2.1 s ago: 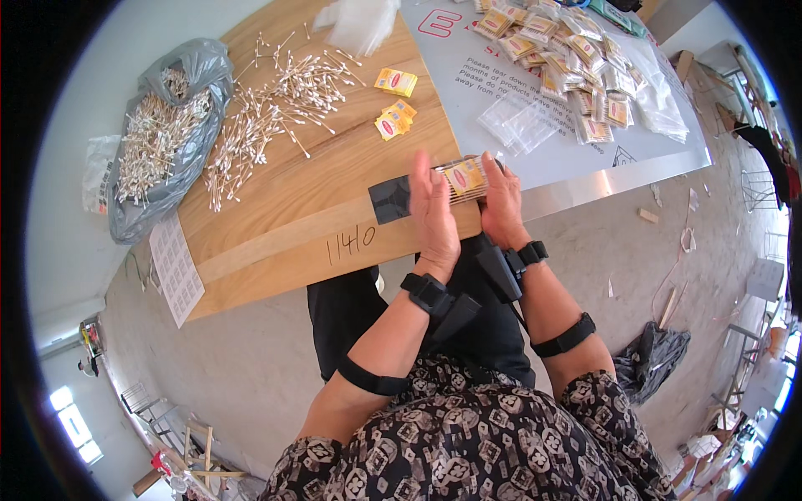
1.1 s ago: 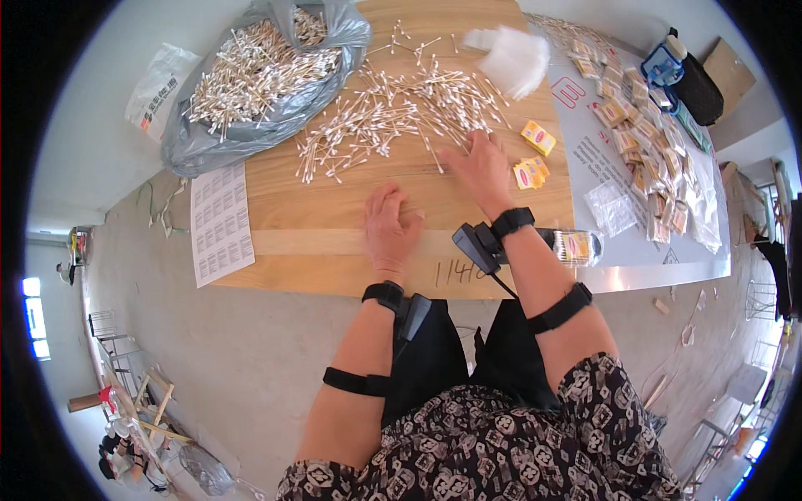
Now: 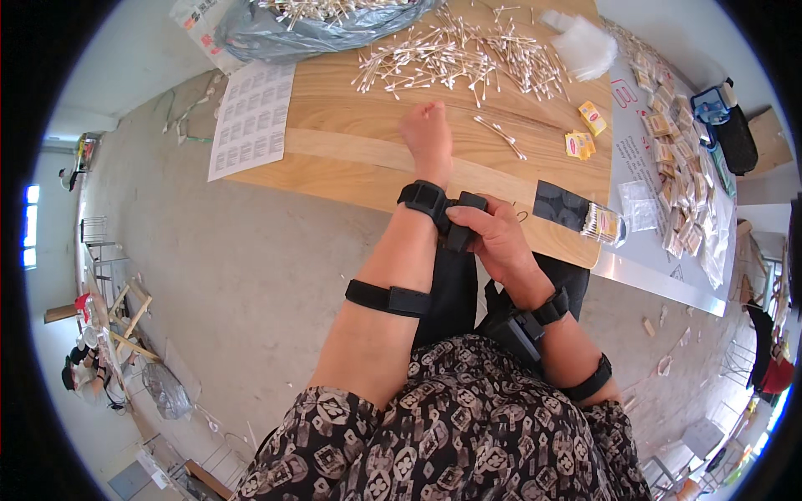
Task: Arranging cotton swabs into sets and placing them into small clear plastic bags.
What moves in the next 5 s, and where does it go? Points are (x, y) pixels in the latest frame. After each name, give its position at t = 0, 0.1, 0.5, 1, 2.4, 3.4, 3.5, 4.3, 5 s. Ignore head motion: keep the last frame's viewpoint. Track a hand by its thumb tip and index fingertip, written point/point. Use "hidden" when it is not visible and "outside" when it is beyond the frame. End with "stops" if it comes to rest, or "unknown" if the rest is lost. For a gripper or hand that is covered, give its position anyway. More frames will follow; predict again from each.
small set of cotton swabs: (500, 137) (500, 137) (500, 137) (503, 134) (504, 156) stops
left hand: (438, 104)/(439, 105) (442, 112)/(441, 110) (437, 118)/(433, 115) (479, 146)/(486, 117) (436, 139)/(434, 113) (453, 143)/(447, 122) (452, 142)/(447, 123) unknown
right hand: (454, 206)/(448, 207) (442, 219)/(441, 219) (426, 237)/(431, 242) (516, 151)/(523, 151) (517, 144)/(520, 134) (517, 153)/(518, 150) (519, 155)/(520, 151) (513, 171)/(516, 165) (505, 131)/(518, 131)

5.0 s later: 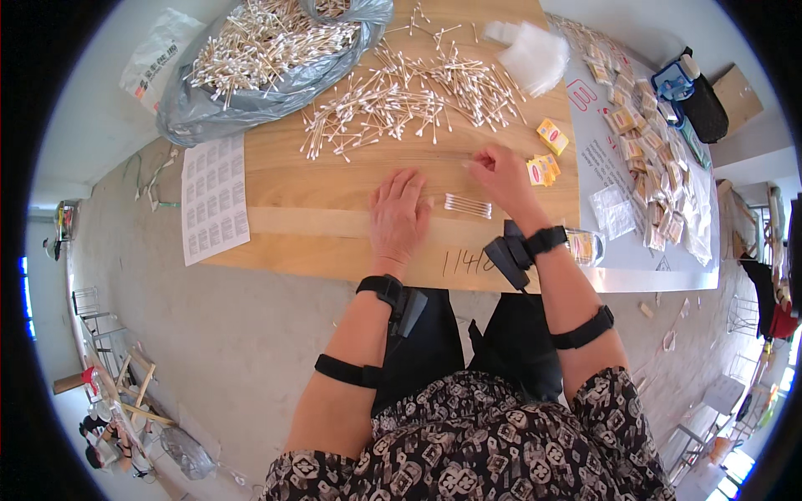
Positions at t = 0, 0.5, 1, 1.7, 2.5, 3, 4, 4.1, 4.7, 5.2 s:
right hand: (463, 171)/(477, 165) (459, 130)/(473, 126) (497, 164)/(498, 166) (499, 175)/(500, 175) (500, 175)/(504, 180) (500, 180)/(500, 179) (487, 145)/(485, 143) (481, 126)/(480, 123) (495, 158)/(498, 161) (503, 118)/(513, 126)

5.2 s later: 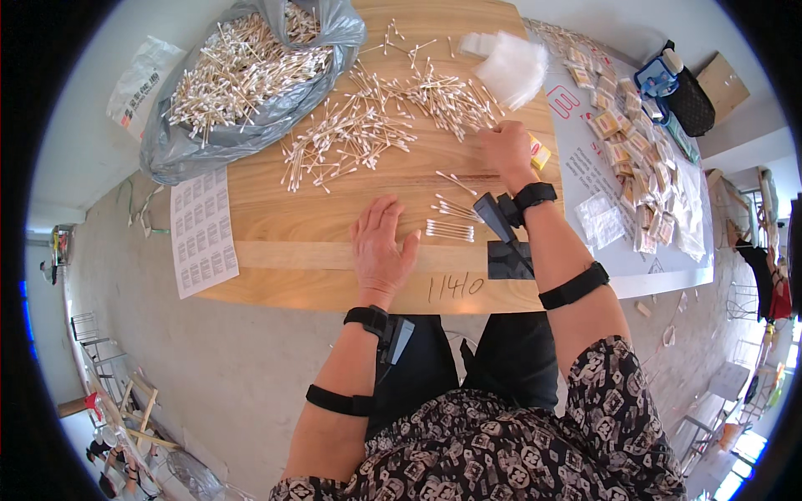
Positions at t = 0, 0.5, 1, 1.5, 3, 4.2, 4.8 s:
small set of cotton swabs: (450, 230) (450, 230) (450, 230) (450, 230) (462, 252) (464, 252) (460, 257)
right hand: (481, 135)/(491, 141) (489, 178)/(497, 182) (481, 173)/(481, 174) (477, 169)/(481, 170) (491, 227)/(486, 206) (488, 230)/(483, 209) (471, 266)/(465, 238)

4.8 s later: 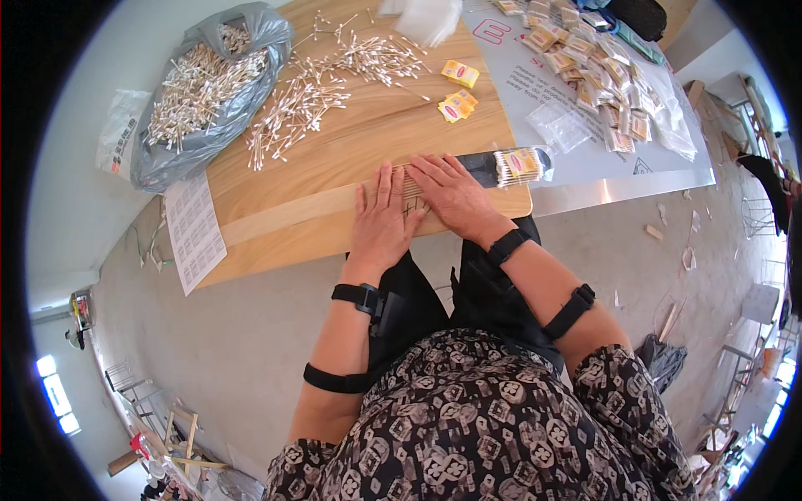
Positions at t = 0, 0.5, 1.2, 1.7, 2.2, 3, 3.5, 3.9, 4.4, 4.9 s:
small set of cotton swabs: (411, 185) (447, 174) (488, 168) (490, 168) hidden hidden hidden hidden hidden hidden
right hand: (429, 194)/(415, 168) (507, 181)/(518, 143) (508, 184)/(518, 145) (537, 140)/(516, 143) (541, 141)/(520, 147) (534, 161)/(536, 134) (532, 183)/(520, 151) (525, 186)/(509, 150) (519, 192)/(507, 153) (546, 147)/(529, 146)

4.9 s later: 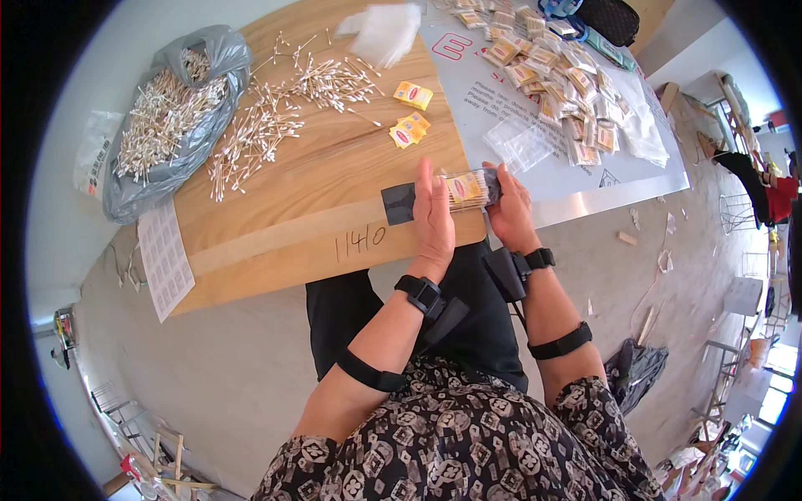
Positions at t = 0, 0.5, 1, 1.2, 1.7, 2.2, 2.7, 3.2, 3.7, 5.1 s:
small set of cotton swabs: hidden hidden hidden hidden hidden (345, 93) (342, 152) (343, 149) (340, 151) (340, 185)
left hand: (431, 180)/(423, 163) (433, 178)/(426, 160) (326, 173)/(323, 169) (291, 193)/(280, 189) (314, 193)/(300, 182) (321, 194)/(303, 183) (319, 204)/(302, 182) (306, 200)/(293, 180) (319, 196)/(300, 179) (316, 202)/(301, 179)
right hand: (504, 165)/(486, 165) (495, 164)/(477, 168) (527, 167)/(516, 171) (534, 161)/(532, 160) (379, 119)/(385, 113) (345, 107)/(359, 100) (366, 149)/(374, 145) (357, 205)/(360, 201) (359, 153)/(366, 141) (355, 193)/(351, 182)

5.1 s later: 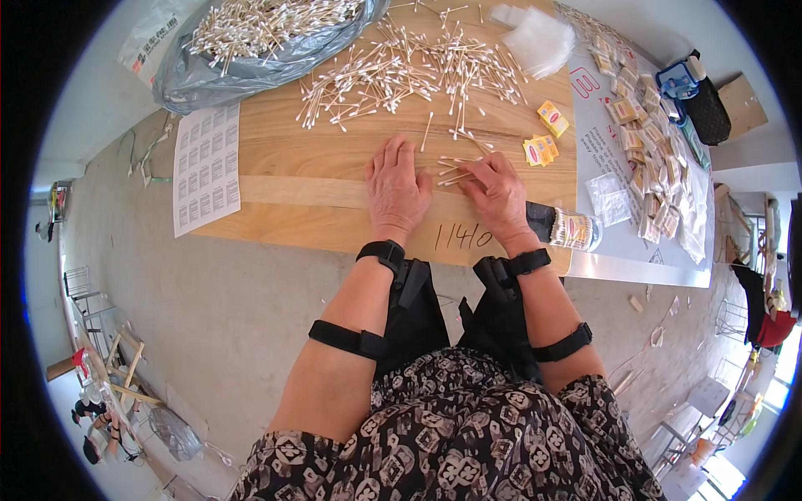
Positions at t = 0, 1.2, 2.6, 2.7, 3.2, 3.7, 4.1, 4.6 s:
small set of cotton swabs: (457, 170) (458, 180) (457, 188) (457, 188) (457, 188) (456, 184) (460, 184) (464, 185)
right hand: (466, 184)/(466, 171) (472, 190)/(476, 183) (482, 166)/(488, 164) (479, 171)/(483, 170) (452, 154)/(447, 143) (468, 120)/(487, 112) (483, 128)/(491, 128) (468, 144)/(468, 138)

